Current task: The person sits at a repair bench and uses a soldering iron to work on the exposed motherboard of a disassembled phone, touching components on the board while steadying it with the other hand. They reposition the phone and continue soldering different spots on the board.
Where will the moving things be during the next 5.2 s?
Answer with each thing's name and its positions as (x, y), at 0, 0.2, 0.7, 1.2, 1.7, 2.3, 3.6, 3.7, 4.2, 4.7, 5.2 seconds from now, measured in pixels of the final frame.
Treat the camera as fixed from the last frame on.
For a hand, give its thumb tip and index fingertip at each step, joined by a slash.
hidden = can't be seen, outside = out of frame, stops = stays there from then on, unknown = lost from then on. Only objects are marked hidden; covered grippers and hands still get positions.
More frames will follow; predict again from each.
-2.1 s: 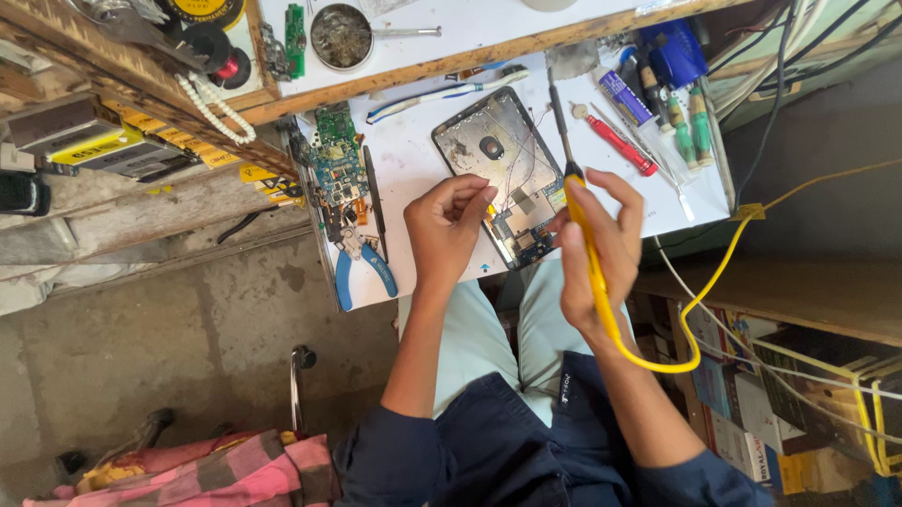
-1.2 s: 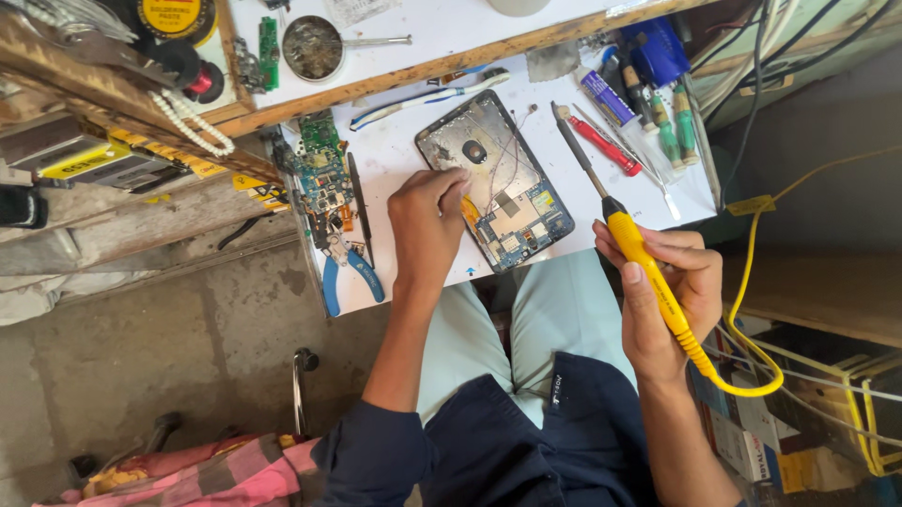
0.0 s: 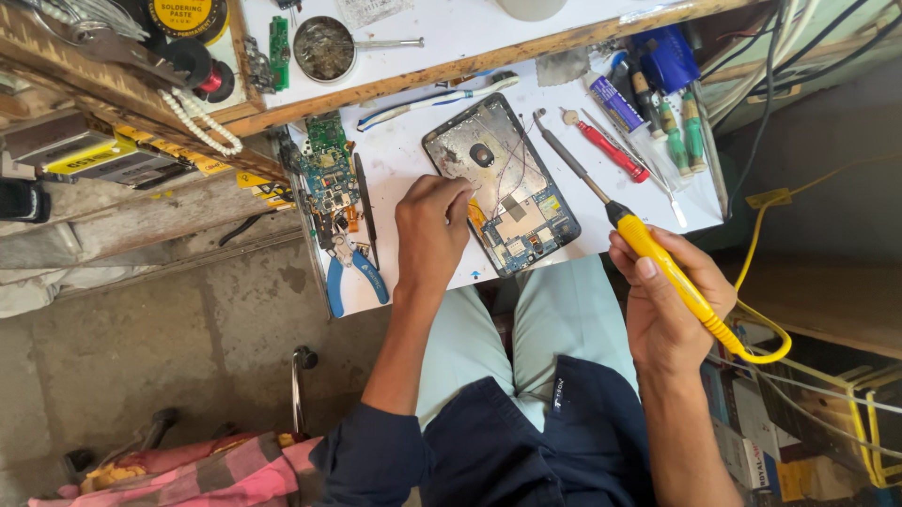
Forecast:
yellow soldering iron: (637, 237) (640, 231) (671, 217) (633, 230) (600, 232) (599, 227) (571, 217) (570, 220) (571, 228) stops
left hand: (464, 196)/(467, 184) (463, 200)/(471, 184) (471, 186)/(464, 178) (474, 184)/(448, 182) (478, 183)/(449, 179) stops
right hand: (643, 261)/(656, 231) (648, 262)/(661, 234) (685, 245)/(693, 218) (636, 253)/(647, 233) (605, 253)/(613, 228) (607, 245)/(615, 222) (585, 228)/(581, 206) (582, 232)/(580, 211) (580, 242)/(583, 224) stops

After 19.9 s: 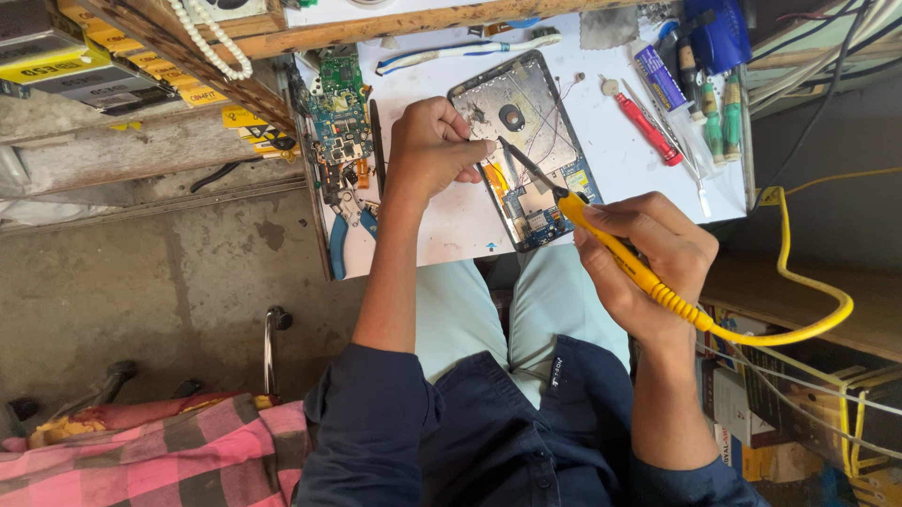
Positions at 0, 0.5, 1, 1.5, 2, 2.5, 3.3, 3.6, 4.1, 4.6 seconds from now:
yellow soldering iron: (581, 214) (584, 215) (578, 206) (581, 214) (583, 211) (582, 211) (583, 212) (582, 211) (644, 210) (657, 215)
left hand: (490, 144)/(463, 137) (489, 144)/(462, 137) (489, 144)/(462, 139) (489, 144)/(462, 139) (490, 143)/(463, 137) (488, 145)/(461, 138) (490, 143)/(463, 136) (488, 145)/(461, 138) (484, 151)/(470, 136) (455, 160)/(456, 151)
right hand: (584, 230)/(591, 212) (587, 230)/(594, 211) (581, 224)/(589, 205) (582, 232)/(592, 210) (585, 229)/(595, 207) (585, 230)/(594, 209) (582, 226)/(591, 208) (586, 228)/(594, 210) (662, 226)/(666, 215) (678, 234)/(681, 221)

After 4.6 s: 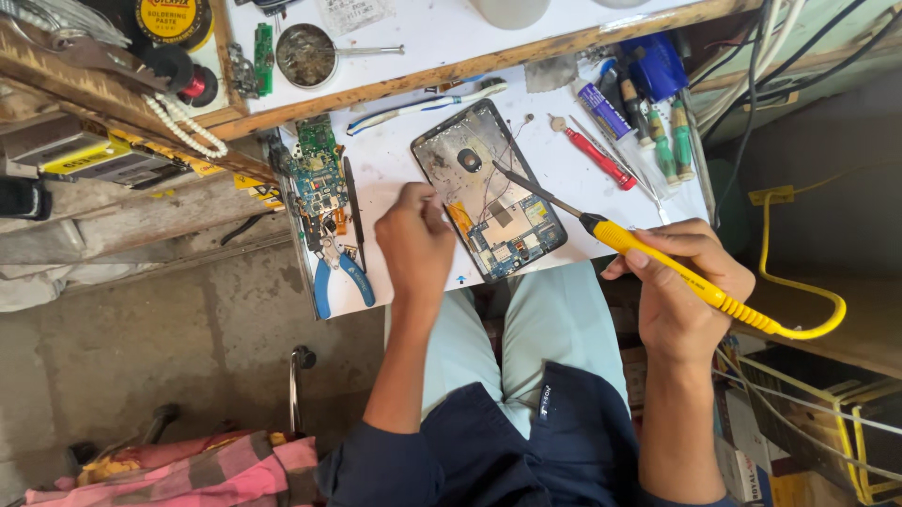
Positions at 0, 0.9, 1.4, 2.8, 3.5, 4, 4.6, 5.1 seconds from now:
yellow soldering iron: (617, 238) (622, 236) (589, 228) (584, 208) stops
left hand: (433, 200)/(433, 192) (446, 192)/(439, 181) (456, 163)/(464, 135) (470, 165)/(471, 140) (467, 165)/(467, 143) stops
right hand: (639, 255)/(640, 243) (643, 253)/(644, 235) (596, 244)/(602, 229) (589, 225)/(596, 207) stops

